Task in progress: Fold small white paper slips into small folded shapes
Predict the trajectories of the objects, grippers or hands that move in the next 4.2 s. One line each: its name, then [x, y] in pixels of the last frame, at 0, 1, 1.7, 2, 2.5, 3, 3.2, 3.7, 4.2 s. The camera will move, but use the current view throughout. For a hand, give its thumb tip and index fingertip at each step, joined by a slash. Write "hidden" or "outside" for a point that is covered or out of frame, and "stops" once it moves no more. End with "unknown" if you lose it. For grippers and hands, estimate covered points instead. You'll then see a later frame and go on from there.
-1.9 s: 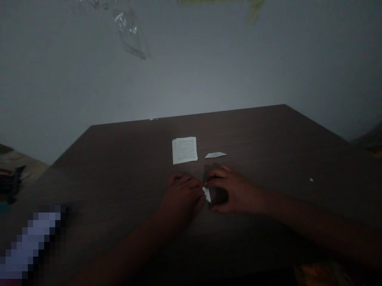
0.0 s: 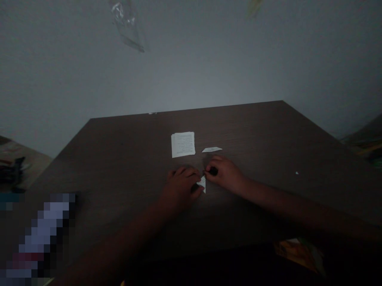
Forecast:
small folded white paper slip: [202, 184] [201, 181] [201, 182] [200, 179] [199, 177] [199, 179] [197, 179] [201, 175] [201, 172]
left hand: [197, 188]/[201, 184] [199, 185]/[199, 182] [195, 186]/[198, 184] [194, 182]/[199, 182] [192, 180]/[196, 180] [195, 181]/[199, 184] [194, 178]/[200, 181] [196, 177]/[200, 185] [191, 177]/[198, 179]
right hand: [204, 173]/[205, 174] [205, 179]/[205, 180] [202, 184]/[201, 180] [201, 181]/[199, 178] [201, 177]/[201, 179] [201, 178]/[199, 180] [200, 176]/[199, 179] [204, 174]/[206, 179] [206, 173]/[203, 172]

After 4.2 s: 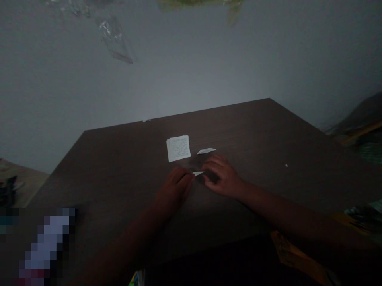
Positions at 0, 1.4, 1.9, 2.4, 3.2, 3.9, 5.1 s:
left hand: [189, 178]/[196, 180] [191, 181]/[199, 184] [190, 180]/[198, 182] [190, 181]/[196, 185] [184, 181]/[188, 185] [182, 179]/[186, 182] [185, 178]/[189, 178]
right hand: [203, 173]/[200, 173] [203, 177]/[200, 178] [206, 172]/[204, 175] [197, 179]/[199, 182] [198, 178]/[199, 183] [202, 177]/[203, 182] [200, 177]/[194, 180]

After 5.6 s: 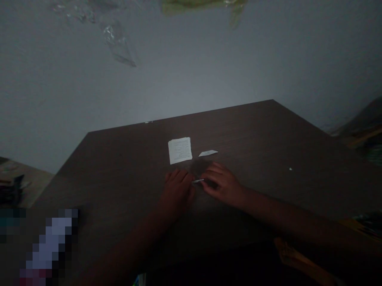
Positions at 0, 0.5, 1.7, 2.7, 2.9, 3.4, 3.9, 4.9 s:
small folded white paper slip: [199, 181] [199, 181] [201, 178] [198, 172] [199, 169] [197, 169] [197, 169] [195, 164]
left hand: [185, 185]/[193, 184] [192, 183]/[197, 185] [190, 181]/[197, 184] [181, 176]/[184, 180] [178, 171]/[180, 174] [196, 172]/[197, 172] [197, 171]/[197, 173] [197, 169]/[197, 166]
right hand: [199, 181]/[198, 182] [202, 180]/[198, 181] [210, 173]/[209, 176] [201, 174]/[201, 177] [202, 169]/[201, 172] [201, 166]/[197, 166] [198, 170]/[191, 170] [197, 169]/[192, 160]

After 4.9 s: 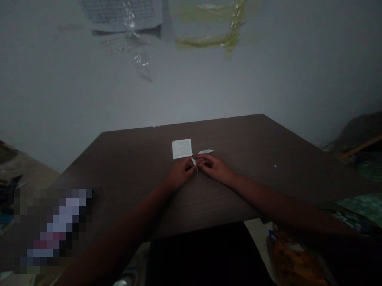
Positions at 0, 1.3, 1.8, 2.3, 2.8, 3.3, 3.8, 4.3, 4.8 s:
right hand: [196, 166]/[192, 159] [193, 165]/[195, 164] [194, 164]/[193, 162] [193, 166]/[192, 163] [194, 168]/[193, 164] [194, 168]/[193, 166] [194, 168]/[191, 166] [195, 169]/[191, 167] [195, 169]/[194, 169]

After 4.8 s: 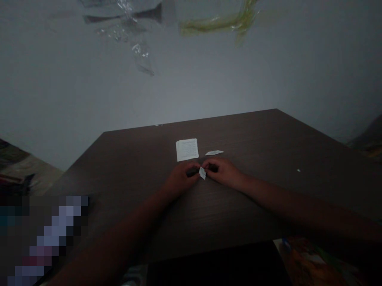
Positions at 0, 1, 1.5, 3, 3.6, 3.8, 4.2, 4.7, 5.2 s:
small folded white paper slip: [202, 172] [202, 175] [202, 176] [202, 176] [202, 176] [202, 173] [202, 175] [204, 181] [202, 183]
left hand: [198, 175]/[201, 171] [195, 178]/[203, 174] [194, 180]/[205, 178] [200, 178]/[201, 179] [201, 175]/[198, 179] [201, 173]/[196, 176] [198, 170]/[196, 176] [199, 183]/[197, 188] [196, 184]/[201, 184]
right hand: [202, 172]/[200, 172] [205, 174]/[203, 176] [207, 175]/[204, 181] [203, 177]/[204, 179] [200, 175]/[203, 178] [200, 177]/[204, 178] [200, 175]/[205, 179] [202, 176]/[205, 181] [201, 180]/[203, 181]

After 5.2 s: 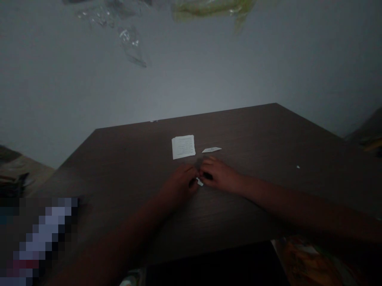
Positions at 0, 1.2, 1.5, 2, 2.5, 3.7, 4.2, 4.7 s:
right hand: [198, 178]/[200, 179] [198, 179]/[199, 179] [199, 183]/[199, 178] [199, 181]/[200, 178] [200, 187]/[199, 179] [201, 187]/[200, 180] stops

